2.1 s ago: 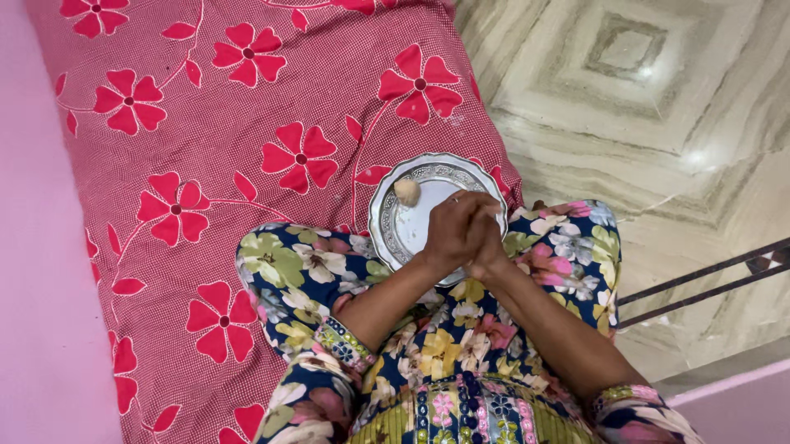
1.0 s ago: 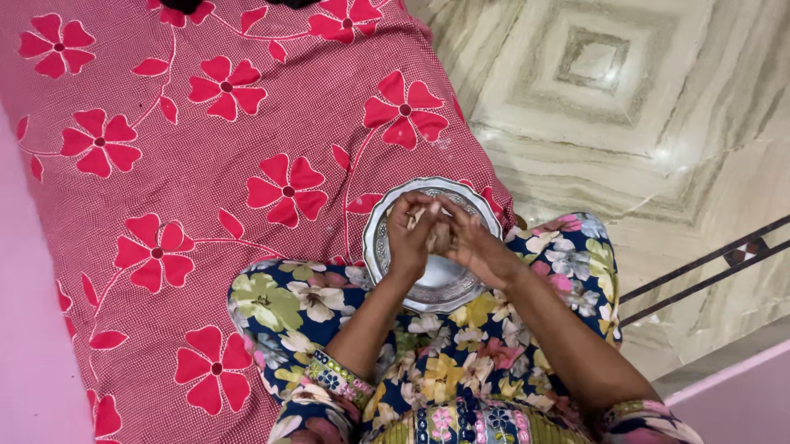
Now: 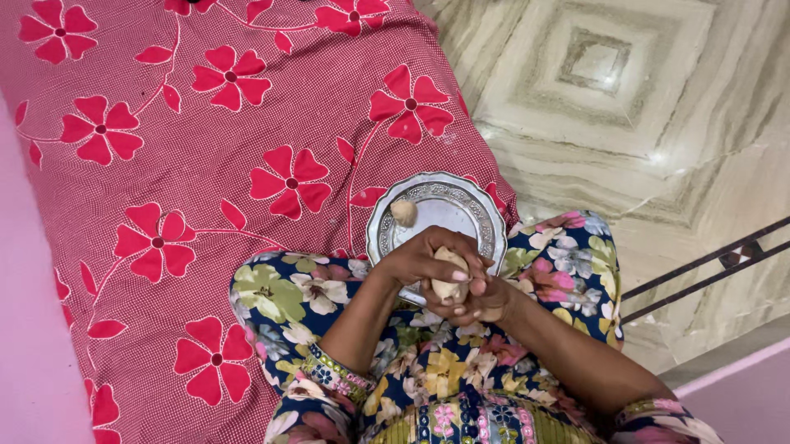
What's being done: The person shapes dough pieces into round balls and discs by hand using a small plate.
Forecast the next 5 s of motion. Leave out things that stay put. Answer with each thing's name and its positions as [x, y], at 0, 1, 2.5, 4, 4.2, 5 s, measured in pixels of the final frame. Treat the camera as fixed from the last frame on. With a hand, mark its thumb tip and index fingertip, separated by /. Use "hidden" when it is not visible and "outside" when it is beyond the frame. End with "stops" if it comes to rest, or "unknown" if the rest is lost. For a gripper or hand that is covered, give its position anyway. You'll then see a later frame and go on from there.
large dough piece: [449, 276] [424, 244] [423, 242] [454, 265] [450, 263] [433, 249]
left hand: [462, 282]/[478, 271] [429, 199]/[441, 191] [426, 194]/[432, 203] [472, 267]/[480, 258] [473, 253]/[482, 233] [414, 192]/[429, 204]
right hand: [480, 285]/[434, 287] [439, 282]/[433, 252] [443, 277]/[433, 251] [450, 277]/[440, 271] [442, 280]/[440, 273] [424, 266]/[433, 245]

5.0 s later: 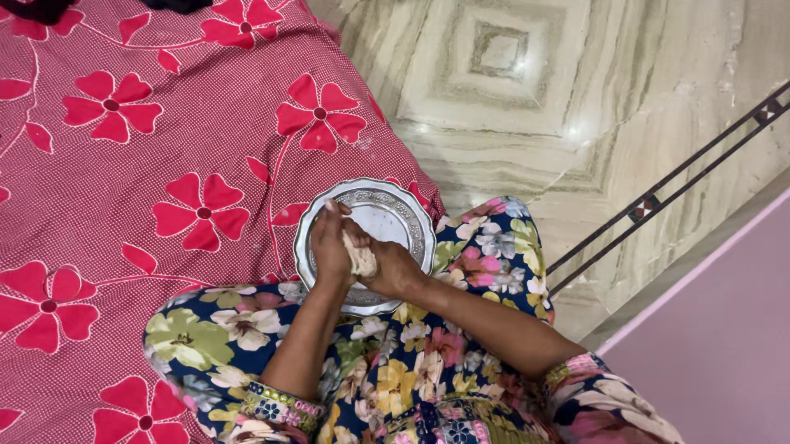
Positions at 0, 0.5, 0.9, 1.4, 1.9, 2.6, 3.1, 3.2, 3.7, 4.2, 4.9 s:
large dough piece: [360, 258] [398, 230] [399, 251] [381, 297] [371, 265] [368, 269] [364, 310] [362, 301] [365, 249] [395, 214] [387, 239]
left hand: [328, 204]/[347, 213] [328, 206]/[322, 190] [389, 249]/[410, 226] [397, 282]/[399, 276] [348, 213]/[366, 231] [343, 214]/[351, 210] [372, 354]/[376, 341] [385, 322]/[376, 307] [382, 230]/[367, 232] [322, 190]/[340, 194] [352, 196]/[345, 169]
right hand: [357, 276]/[362, 252] [381, 249]/[370, 210] [384, 269]/[395, 232] [404, 302]/[370, 287] [364, 285]/[361, 265] [372, 299]/[361, 284] [376, 322]/[356, 331] [383, 321]/[364, 331] [366, 281]/[364, 268] [384, 241]/[389, 202] [386, 208]/[372, 218]

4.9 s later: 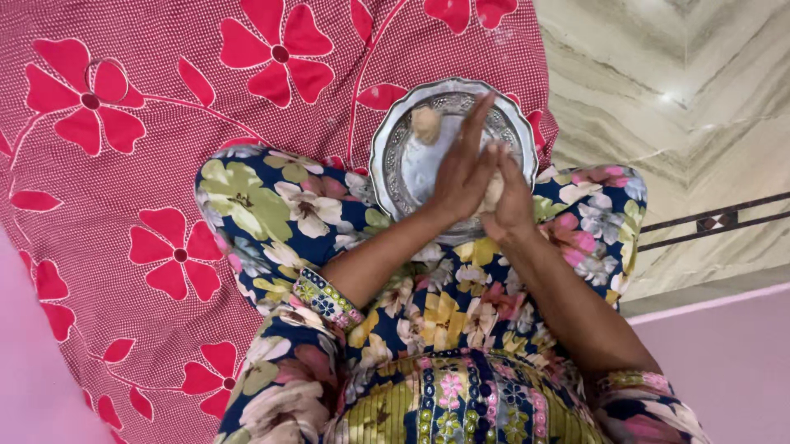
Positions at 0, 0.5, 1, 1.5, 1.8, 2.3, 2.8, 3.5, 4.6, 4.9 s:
large dough piece: [490, 191] [470, 163] [449, 179] [484, 147] [486, 153] [483, 190] [464, 193] [524, 148] [460, 205] [461, 175]
small dough ball: [425, 125] [425, 125] [425, 125] [425, 125] [425, 125] [428, 147] [440, 163] [431, 151] stops
left hand: [485, 129]/[484, 89] [420, 97]/[417, 94] [415, 106]/[411, 108] [419, 104]/[412, 105] [425, 107]/[418, 102] [426, 157]/[432, 129] [444, 172]/[444, 154] [444, 154]/[432, 138] [443, 149]/[432, 134] [437, 143]/[425, 131]
right hand: [498, 153]/[475, 157] [479, 147]/[462, 143] [427, 169]/[438, 179] [494, 155]/[494, 137] [506, 169]/[503, 161] [479, 197]/[465, 166] [447, 198]/[452, 184] [524, 165]/[531, 125] [441, 214]/[448, 205] [438, 166]/[445, 177]

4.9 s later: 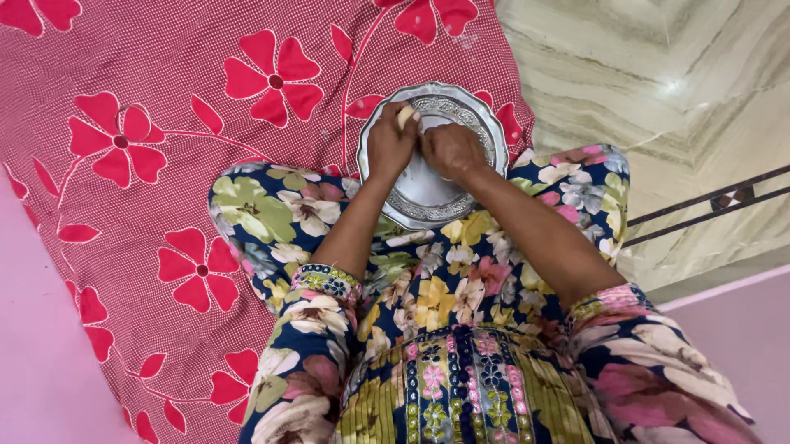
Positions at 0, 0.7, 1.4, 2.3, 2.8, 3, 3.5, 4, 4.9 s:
large dough piece: [444, 144] [451, 166] [473, 157] [464, 157] [449, 151] [464, 146] [454, 170] [464, 173] [470, 164]
left hand: [415, 114]/[403, 105] [410, 103]/[401, 100] [415, 109]/[406, 105] [420, 106]/[409, 101] [414, 105]/[410, 105] [417, 104]/[411, 101] [423, 106]/[413, 105] [417, 104]/[412, 103] [409, 99]/[409, 99]
right hand: [420, 137]/[430, 148] [428, 175]/[436, 165] [452, 163]/[460, 145] [446, 170]/[446, 154] [420, 137]/[434, 164] [450, 132]/[454, 135] [421, 174]/[440, 183] [451, 169]/[450, 155] [453, 154]/[462, 152]

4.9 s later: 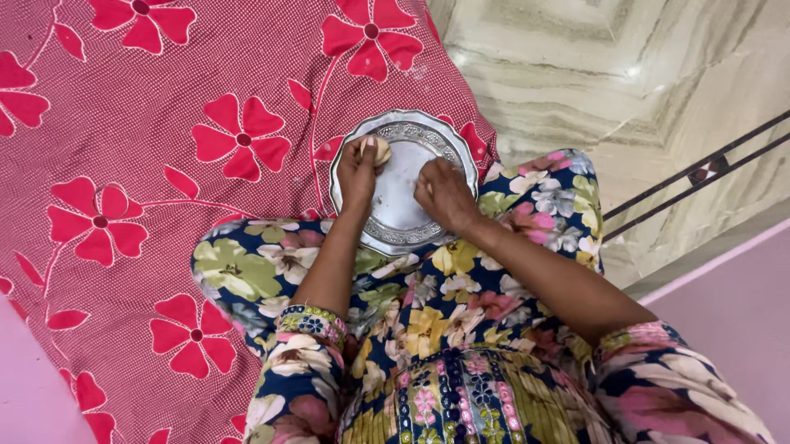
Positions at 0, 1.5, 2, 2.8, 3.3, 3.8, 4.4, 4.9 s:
large dough piece: [436, 186] [423, 149] [426, 203] [433, 193] [426, 145] [419, 167] [438, 173] [416, 175]
right hand: [418, 180]/[426, 177] [403, 128]/[410, 146] [404, 198]/[406, 191] [407, 195]/[420, 196] [403, 142]/[414, 142] [397, 171]/[405, 168] [419, 174]/[426, 164] [395, 176]/[405, 179]

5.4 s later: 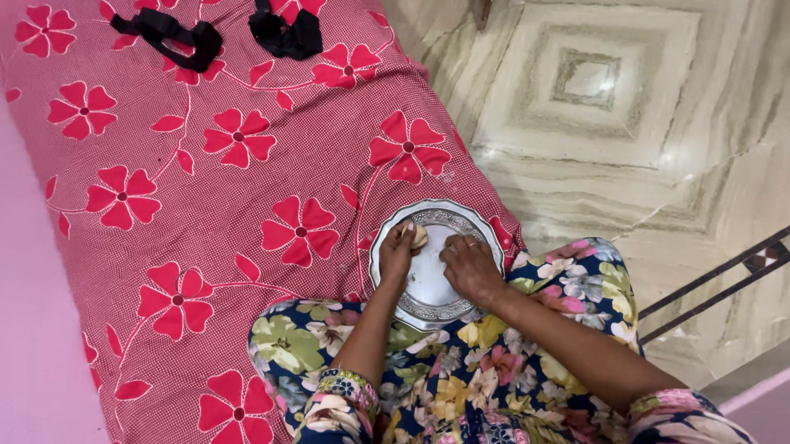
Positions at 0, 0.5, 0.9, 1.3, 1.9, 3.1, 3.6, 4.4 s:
large dough piece: [460, 260] [451, 258] [472, 265] [457, 284] [467, 257] [460, 272] [443, 254] [443, 276]
small dough ball: [415, 237] [413, 240] [409, 251] [418, 256] [404, 260] [412, 263] [404, 250] [405, 251]
left hand: [410, 227]/[413, 224] [409, 227]/[412, 224] [423, 243]/[414, 238] [444, 242]/[430, 249] [426, 247]/[418, 252] [436, 252]/[427, 255] [414, 231]/[416, 235] [414, 235]/[416, 229]
right hand: [446, 268]/[444, 255] [430, 249]/[438, 258] [451, 268]/[456, 257] [436, 287]/[442, 286] [448, 260]/[454, 253] [443, 277]/[442, 263] [442, 245]/[442, 241] [425, 276]/[430, 273]

